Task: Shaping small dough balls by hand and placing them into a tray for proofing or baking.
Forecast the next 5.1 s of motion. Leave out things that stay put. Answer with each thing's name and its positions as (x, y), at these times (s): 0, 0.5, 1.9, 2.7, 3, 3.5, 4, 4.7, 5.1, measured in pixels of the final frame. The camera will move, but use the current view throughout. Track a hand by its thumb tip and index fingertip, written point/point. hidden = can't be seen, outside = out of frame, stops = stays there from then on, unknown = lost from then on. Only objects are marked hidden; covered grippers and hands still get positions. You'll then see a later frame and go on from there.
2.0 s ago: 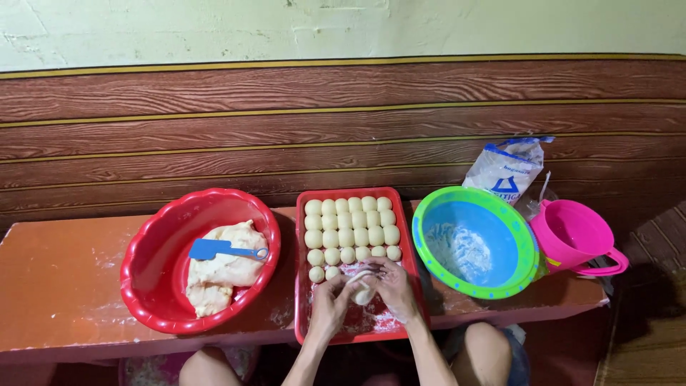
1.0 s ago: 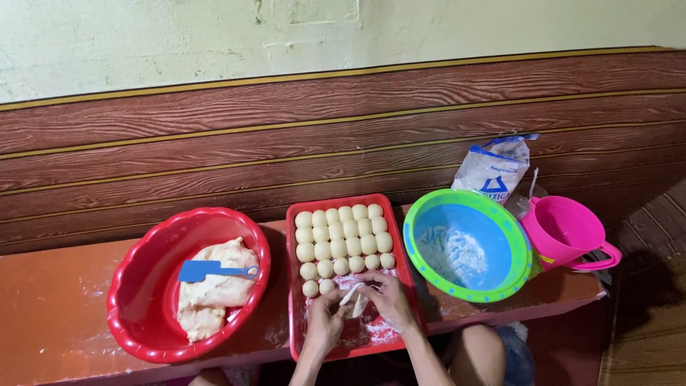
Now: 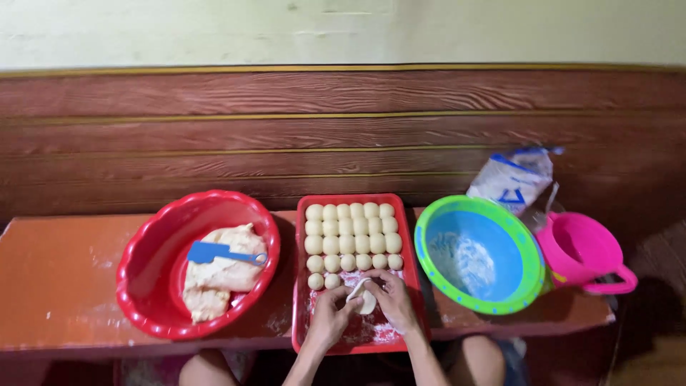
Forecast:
left hand: (357, 299)/(360, 299) (368, 298)/(370, 298) (351, 286)/(354, 285) (354, 291)/(355, 289) (350, 288)/(355, 293) (351, 286)/(357, 288) (358, 292)/(361, 293) (353, 287)/(355, 288) (351, 290)/(354, 289)

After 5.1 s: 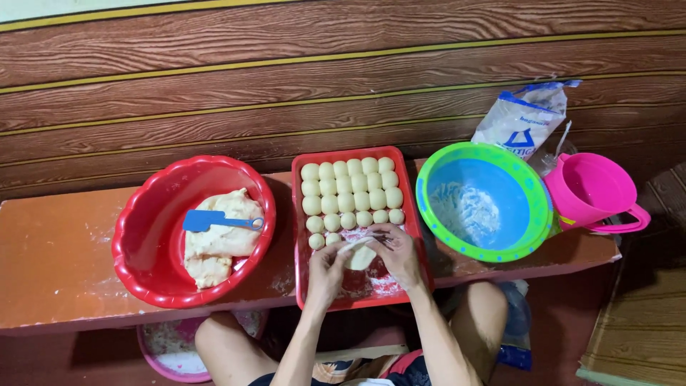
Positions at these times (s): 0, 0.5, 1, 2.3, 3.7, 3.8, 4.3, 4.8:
small floured piece of dough: (360, 253) (358, 251) (360, 255) (365, 254) (351, 245) (342, 245) (335, 247) (341, 250)
left hand: (353, 250)/(356, 249) (352, 247)/(357, 248) (355, 248)/(359, 250) (357, 253)/(360, 251) (313, 224)/(348, 220) (299, 223)/(347, 217) (289, 223)/(346, 213) (298, 223)/(351, 216)
right hand: (364, 243)/(366, 227) (362, 244)/(364, 226) (361, 246)/(361, 228) (363, 243)/(364, 227) (354, 231)/(351, 220) (352, 234)/(354, 222) (343, 257)/(345, 250) (335, 258)/(358, 220)

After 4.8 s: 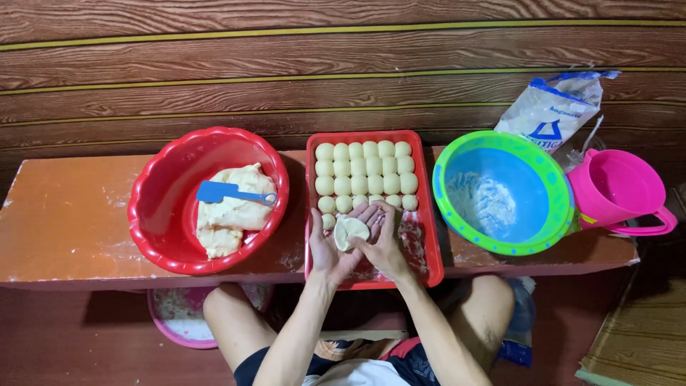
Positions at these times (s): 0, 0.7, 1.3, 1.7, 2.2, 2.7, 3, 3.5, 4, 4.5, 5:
left hand: (309, 202)/(363, 199) (303, 208)/(356, 199) (316, 206)/(366, 204) (319, 201)/(372, 208) (317, 205)/(374, 212) (324, 207)/(373, 208) (322, 214)/(374, 211) (308, 212)/(367, 205) (301, 214)/(357, 201) (311, 217)/(363, 206) (317, 212)/(354, 210)
right hand: (343, 240)/(369, 204) (365, 220)/(370, 202) (339, 236)/(355, 220) (345, 226)/(357, 224) (342, 233)/(353, 232) (354, 216)/(379, 197) (345, 228)/(371, 203) (347, 239)/(360, 223) (341, 240)/(364, 209) (335, 241)/(370, 210) (347, 239)/(362, 210)

